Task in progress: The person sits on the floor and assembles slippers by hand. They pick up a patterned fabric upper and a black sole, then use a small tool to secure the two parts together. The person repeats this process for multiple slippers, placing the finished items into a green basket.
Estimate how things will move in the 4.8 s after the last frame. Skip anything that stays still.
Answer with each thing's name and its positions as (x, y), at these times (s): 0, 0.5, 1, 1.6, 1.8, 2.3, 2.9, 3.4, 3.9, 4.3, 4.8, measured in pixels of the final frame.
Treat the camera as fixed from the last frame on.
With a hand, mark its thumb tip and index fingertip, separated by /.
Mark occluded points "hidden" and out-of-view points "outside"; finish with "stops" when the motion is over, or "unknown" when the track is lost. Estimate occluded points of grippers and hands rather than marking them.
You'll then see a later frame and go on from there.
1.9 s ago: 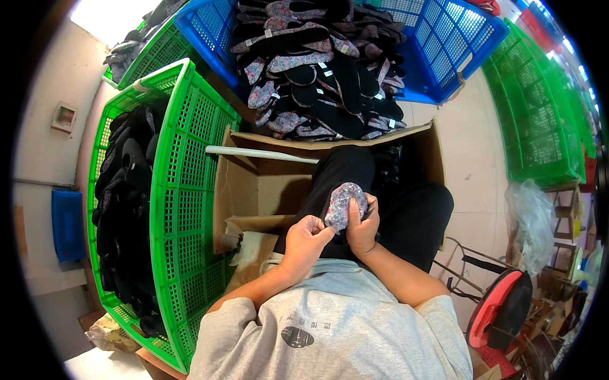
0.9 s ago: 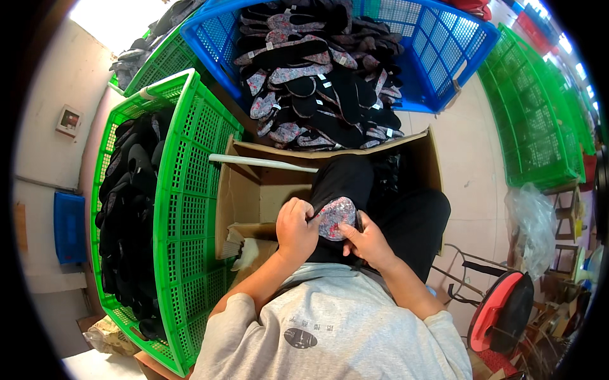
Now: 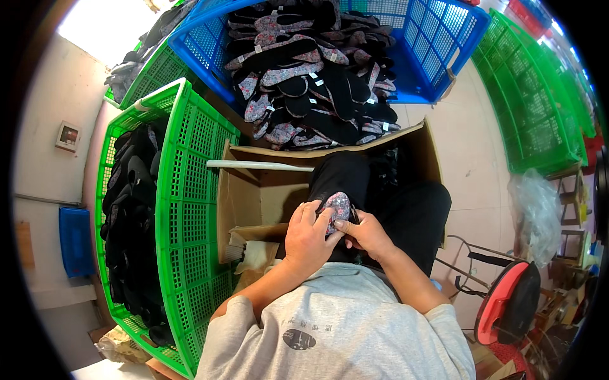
black slipper with floral lining: (335, 213) (333, 212) (330, 202) (326, 194) (326, 196) (331, 200) (329, 216) (328, 212) stops
small black thread snips: (354, 215) (365, 203) (362, 207) (346, 201) (347, 202) (368, 211) (363, 223) (373, 209) (371, 211) (370, 213) (367, 216)
left hand: (336, 229)/(332, 211) (336, 234)/(335, 214) (333, 216)/(332, 200) (309, 176)/(308, 175) (312, 176)/(311, 173) (283, 174)/(273, 158) (302, 168)/(305, 152) (303, 165)/(299, 159) (292, 166)/(295, 167) (295, 171)/(288, 165) (305, 173)/(292, 172)
right hand: (336, 221)/(337, 223) (353, 209)/(358, 193) (352, 208)/(356, 204) (337, 204)/(342, 204) (338, 206)/(342, 206) (353, 213)/(353, 211) (349, 228)/(344, 223) (364, 210)/(355, 204) (366, 215)/(361, 209) (359, 210)/(357, 207) (357, 213)/(357, 210)

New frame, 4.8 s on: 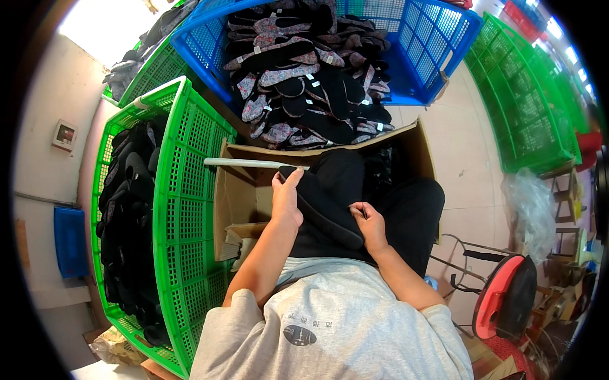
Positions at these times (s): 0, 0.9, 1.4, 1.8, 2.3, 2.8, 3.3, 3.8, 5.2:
black slipper with floral lining: (324, 207) (321, 199) (329, 194) (331, 186) (326, 191) (314, 187) (340, 205) (344, 207) (335, 211)
small black thread snips: (363, 212) hidden hidden hidden hidden (353, 220) (391, 201) (386, 204) (395, 205)
left hand: (302, 169)/(288, 169) (279, 164)/(307, 154) (290, 167)/(296, 163) (309, 174)/(323, 175) (297, 182)/(320, 178) (293, 179)/(312, 166) (348, 211)/(355, 209) (348, 207)/(356, 198) (363, 234)/(354, 230)
right hand: (352, 209)/(352, 206) (352, 207)/(330, 214) (349, 220)/(337, 207) (334, 231)/(351, 192) (331, 244)/(343, 197) (341, 238)/(345, 200) (385, 199)/(373, 178) (376, 200)/(366, 181) (387, 198)/(375, 195)

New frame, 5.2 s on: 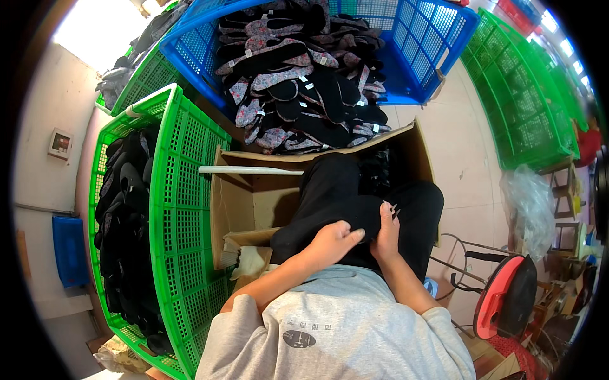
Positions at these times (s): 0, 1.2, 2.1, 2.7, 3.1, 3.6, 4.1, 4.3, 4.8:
black slipper with floral lining: (333, 218) (309, 175) (304, 174) (321, 187) (319, 192) (322, 198) (330, 202) (331, 206) (192, 166)
small black thread snips: (394, 211) (395, 211) (375, 211) (385, 211) (382, 212) (383, 213) (386, 215) stops
left hand: (362, 241)/(353, 237) (288, 164)/(314, 165) (306, 174)/(299, 169) (296, 180)/(284, 165) (295, 176)/(267, 163) (285, 174)/(277, 170) (291, 181)/(289, 176) (291, 194)/(283, 187) (162, 197)/(164, 193)
right hand: (386, 204)/(373, 201) (388, 202)/(382, 197) (364, 209)/(359, 197) (366, 215)/(367, 208) (363, 217)/(365, 212) (368, 220)/(368, 216) (374, 222)/(373, 217) (375, 223)/(375, 215) (388, 203)/(380, 198)

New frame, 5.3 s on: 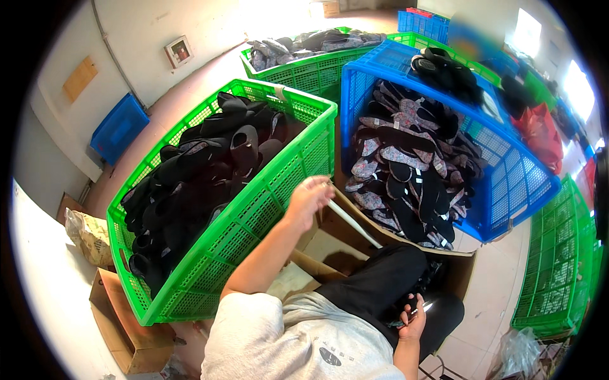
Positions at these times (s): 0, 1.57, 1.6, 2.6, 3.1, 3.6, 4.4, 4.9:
inside-out floral slipper: hidden (382, 208) (383, 208) (401, 270) (398, 268) (382, 271) (385, 276) (386, 276)
left hand: (326, 184)/(327, 180) (375, 210)/(378, 207) (378, 212)/(381, 209) (385, 306)/(400, 299) (400, 304)/(411, 296) (411, 300)/(412, 297) (417, 291)/(415, 289) (418, 292)/(416, 289)
right hand: (421, 299)/(418, 294) (413, 298)/(412, 292) (413, 298)/(412, 291) (399, 307)/(400, 296) (396, 308)/(401, 298) (392, 310)/(398, 300) (422, 307)/(416, 300) (411, 309)/(410, 304)

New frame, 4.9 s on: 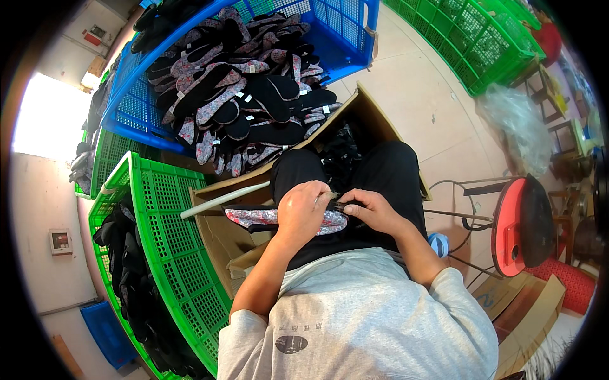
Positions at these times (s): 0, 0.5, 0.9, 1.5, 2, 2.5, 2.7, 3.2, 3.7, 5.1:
small black thread snips: (340, 201) (339, 201) (344, 203) (356, 200) (357, 187) (353, 197) (354, 195) (358, 191) (339, 175) (356, 192)
inside-out floral slipper: (284, 220) (284, 219) (284, 219) (303, 207) (312, 217) (300, 201) (302, 201) (308, 228) (319, 216) (307, 233)
left hand: (328, 195)/(325, 194) (329, 194)/(328, 193) (326, 185)/(325, 184) (333, 185)/(330, 163) (321, 193)/(321, 192) (308, 175)/(319, 179) (310, 177)/(321, 181) (349, 235)/(332, 228) (363, 251)/(347, 239) (306, 209)/(301, 196)
right hand: (345, 210)/(341, 205) (344, 210)/(341, 206) (345, 217)/(341, 202) (343, 211)/(339, 204) (348, 188)/(343, 196) (342, 196)/(335, 203) (342, 195)/(336, 202) (348, 190)/(343, 194) (325, 186)/(323, 180) (338, 199)/(344, 185)

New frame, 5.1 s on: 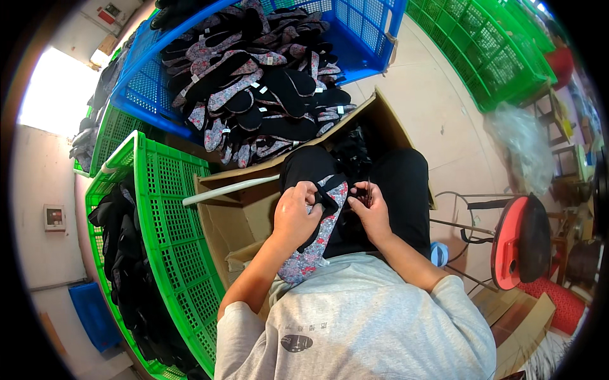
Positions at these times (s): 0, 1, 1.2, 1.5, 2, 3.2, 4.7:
small black thread snips: (367, 195) (344, 197) (343, 197) (343, 197) (352, 192) (367, 172) (370, 182)
left hand: (317, 207)/(314, 193) (326, 195)/(326, 186) (326, 194)/(327, 186) (327, 194)/(327, 185) (326, 193)/(318, 177) (326, 199)/(314, 179) (340, 173)/(332, 177)
right hand: (349, 199)/(356, 186) (344, 205)/(344, 196) (344, 203)/(343, 196) (343, 202)/(343, 196) (352, 191)/(347, 191) (352, 174)/(352, 164) (376, 173)/(363, 177)

